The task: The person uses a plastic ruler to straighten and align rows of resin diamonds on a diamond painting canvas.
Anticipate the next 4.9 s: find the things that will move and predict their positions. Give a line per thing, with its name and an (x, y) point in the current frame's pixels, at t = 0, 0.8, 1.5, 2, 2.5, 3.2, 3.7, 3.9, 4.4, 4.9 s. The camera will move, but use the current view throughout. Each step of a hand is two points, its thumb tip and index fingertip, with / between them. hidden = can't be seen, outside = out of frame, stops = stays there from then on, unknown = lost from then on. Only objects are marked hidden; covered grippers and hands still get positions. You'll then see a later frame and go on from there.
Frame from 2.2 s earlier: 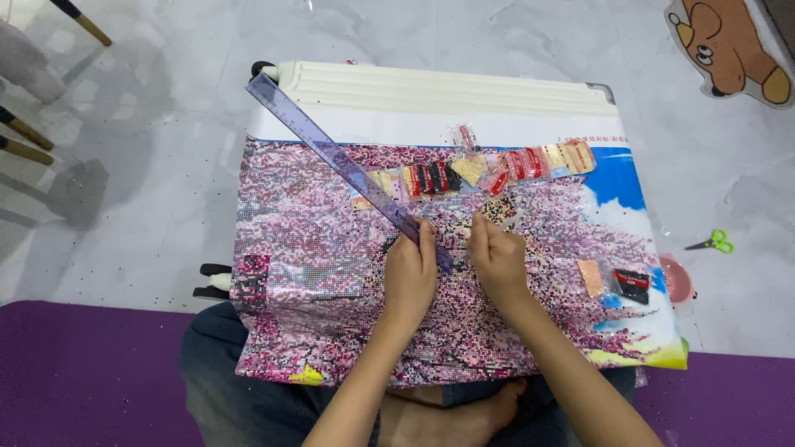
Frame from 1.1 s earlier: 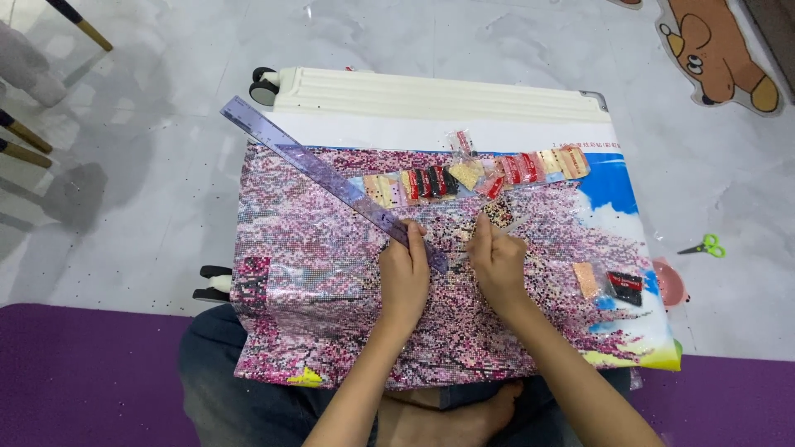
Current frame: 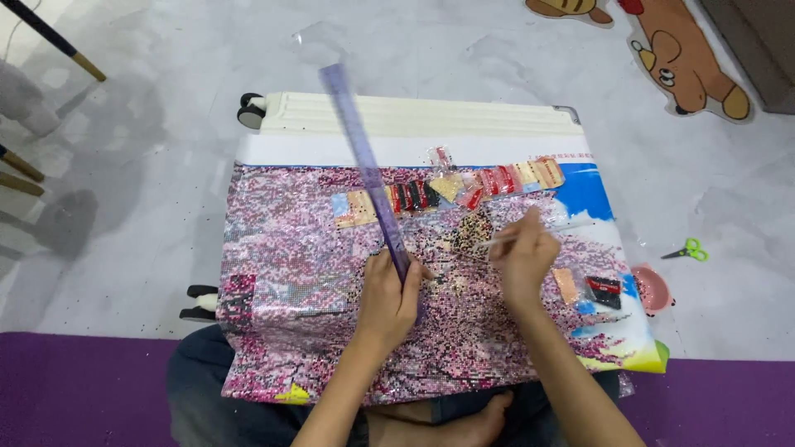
translucent purple plastic ruler: (376, 195) (398, 202) (396, 204) (396, 203) (375, 205) (320, 212) (311, 209) (319, 197) (341, 191) (342, 193)
thin translucent white diamond painting pen: (528, 233) (507, 211) (502, 211) (525, 210) (525, 216) (488, 245) (467, 241) stops
left hand: (416, 265)/(427, 281) (415, 277)/(432, 282) (413, 275)/(431, 280) (416, 272)/(424, 289) (406, 255)/(420, 274) (401, 252)/(415, 257) (402, 249)/(412, 257) (407, 251)/(413, 257) (414, 256)/(419, 258) (413, 254)/(419, 260)
right hand: (530, 210)/(497, 237) (495, 200)/(486, 234) (494, 199)/(482, 230) (515, 193)/(491, 225) (522, 193)/(493, 223) (495, 220)/(476, 242) (453, 232)/(445, 265) stops

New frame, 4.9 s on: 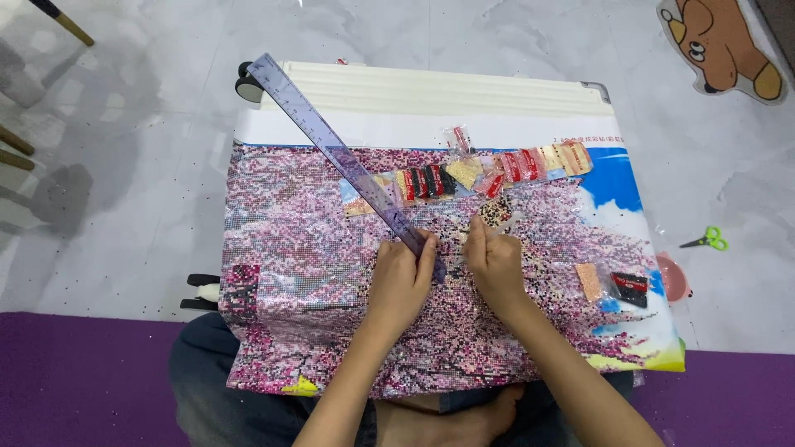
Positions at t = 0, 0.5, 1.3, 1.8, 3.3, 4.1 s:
translucent purple plastic ruler: (355, 175) (356, 175) (448, 173) (451, 180) (322, 191) (366, 169)
thin translucent white diamond painting pen: (487, 230) (487, 229) (586, 260) (561, 194) (501, 236) (469, 242)
left hand: (430, 243)/(435, 249) (431, 243)/(436, 250) (440, 271)/(450, 268) (439, 272)/(449, 269) (419, 243)/(430, 247) (428, 242)/(434, 245)
right hand: (472, 222)/(462, 256) (468, 223)/(462, 258) (618, 231)/(576, 253) (544, 178)/(521, 211) (484, 221)/(471, 256) (448, 230)/(451, 255)

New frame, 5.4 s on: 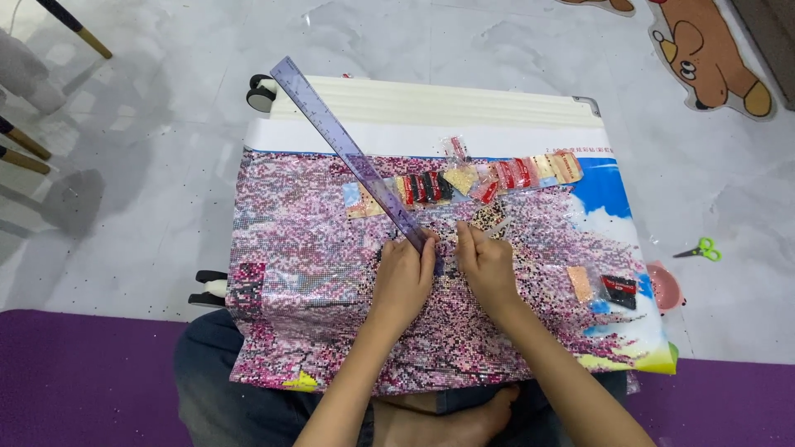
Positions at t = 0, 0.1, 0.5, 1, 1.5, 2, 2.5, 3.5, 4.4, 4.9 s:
translucent purple plastic ruler: (365, 174) (365, 173) (371, 173) (370, 172) (442, 176) (451, 181) (434, 177) (354, 180) (375, 173) (372, 173)
thin translucent white diamond painting pen: (479, 235) (478, 234) (469, 235) (476, 235) (579, 230) (540, 205) (520, 206) (480, 233) stops
left hand: (430, 243)/(435, 246) (430, 242)/(434, 247) (430, 243)/(434, 247) (427, 242)/(434, 249) (443, 268)/(453, 267) (448, 273)/(456, 264) (443, 268)/(453, 265) (424, 242)/(433, 247) stops
right hand: (459, 226)/(456, 258) (455, 227)/(453, 257) (452, 226)/(454, 260) (464, 227)/(456, 256) (583, 203)/(539, 223) (526, 189)/(513, 221) (512, 195)/(508, 231) (465, 224)/(464, 258) (465, 226)/(461, 255) (462, 229)/(456, 254)

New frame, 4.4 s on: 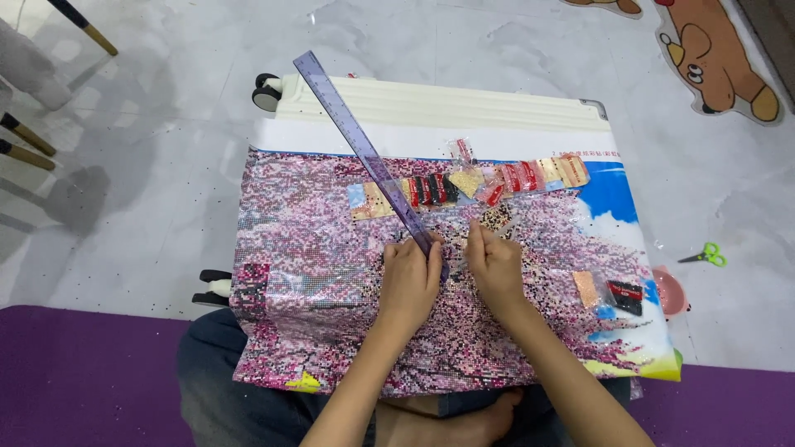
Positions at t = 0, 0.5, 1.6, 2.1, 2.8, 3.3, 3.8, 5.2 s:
translucent purple plastic ruler: (379, 174) (376, 174) (370, 172) (368, 172) (368, 171) (370, 174) (394, 200) (428, 185)
thin translucent white diamond painting pen: (484, 232) (482, 234) (479, 233) (485, 230) (480, 231) (483, 231) (573, 233) (529, 203)
left hand: (437, 247)/(438, 251) (434, 245)/(438, 247) (431, 242)/(436, 248) (432, 242)/(436, 246) (431, 243)/(435, 246) (431, 242)/(436, 247) (437, 263)/(445, 266) (447, 264)/(452, 265)
right hand: (469, 227)/(465, 256) (466, 230)/(460, 255) (459, 225)/(457, 257) (470, 222)/(462, 257) (463, 223)/(460, 258) (469, 224)/(462, 258) (565, 208)/(528, 230) (521, 190)/(508, 224)

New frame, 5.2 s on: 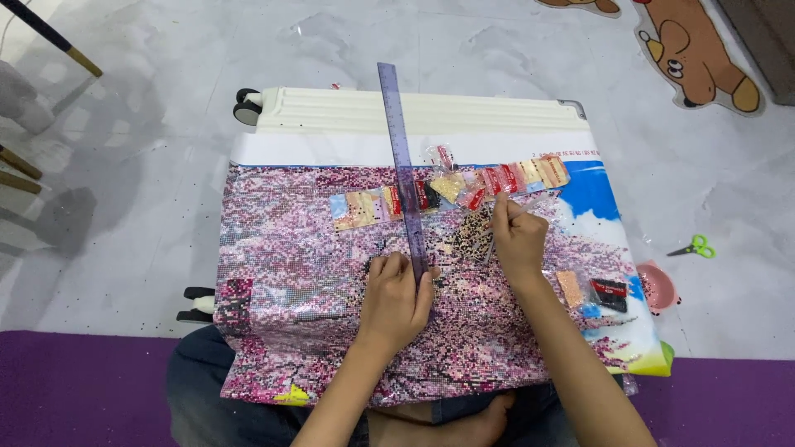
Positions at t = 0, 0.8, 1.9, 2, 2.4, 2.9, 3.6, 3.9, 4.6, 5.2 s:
translucent purple plastic ruler: (407, 195) (398, 196) (345, 182) (348, 179) (355, 182) (359, 184) (356, 182) (357, 181) stops
thin translucent white diamond painting pen: (509, 209) (520, 208) (467, 238) (468, 239) (461, 255) (466, 250) (468, 249) (460, 261) (468, 251) (472, 248)
left hand: (429, 273)/(435, 273) (426, 274)/(435, 273) (414, 246)/(421, 247) (418, 248)/(423, 250) (421, 251)/(422, 252) (423, 252)/(422, 251) (423, 252)/(423, 253) (422, 251)/(422, 252) (422, 251)/(421, 252) (410, 245)/(421, 258)
right hand: (500, 196)/(490, 230) (509, 196)/(495, 229) (451, 229)/(450, 263) (450, 228)/(451, 266) (438, 241)/(444, 270) (443, 238)/(446, 266) (450, 238)/(450, 269) (439, 246)/(443, 270) (446, 240)/(442, 265) (452, 241)/(453, 264)

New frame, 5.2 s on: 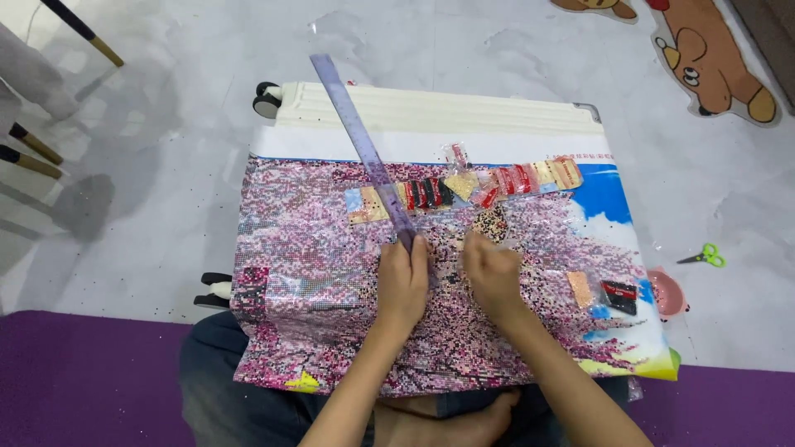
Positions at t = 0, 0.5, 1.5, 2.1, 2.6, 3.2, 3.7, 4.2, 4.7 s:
translucent purple plastic ruler: (379, 175) (437, 183) (433, 173) (440, 180) (377, 180) (383, 173) (382, 176) (384, 176) (390, 188)
thin translucent white diamond painting pen: (484, 246) (578, 215) (510, 205) (558, 207) (497, 233) (477, 237) (479, 236) (480, 233) (541, 237)
left hand: (424, 240)/(434, 254) (441, 259)/(442, 272) (439, 260)/(444, 268) (442, 263)/(442, 273) (431, 255)/(431, 262) (435, 254)/(433, 251) (434, 255)/(432, 251) (435, 255)/(433, 251) (436, 258)/(434, 263)
right hand: (464, 238)/(465, 261) (567, 191)/(537, 218) (501, 195)/(498, 229) (538, 191)/(517, 220) (484, 223)/(471, 256) (463, 230)/(460, 263) (467, 229)/(462, 263) (467, 229)/(463, 261) (538, 213)/(504, 236)

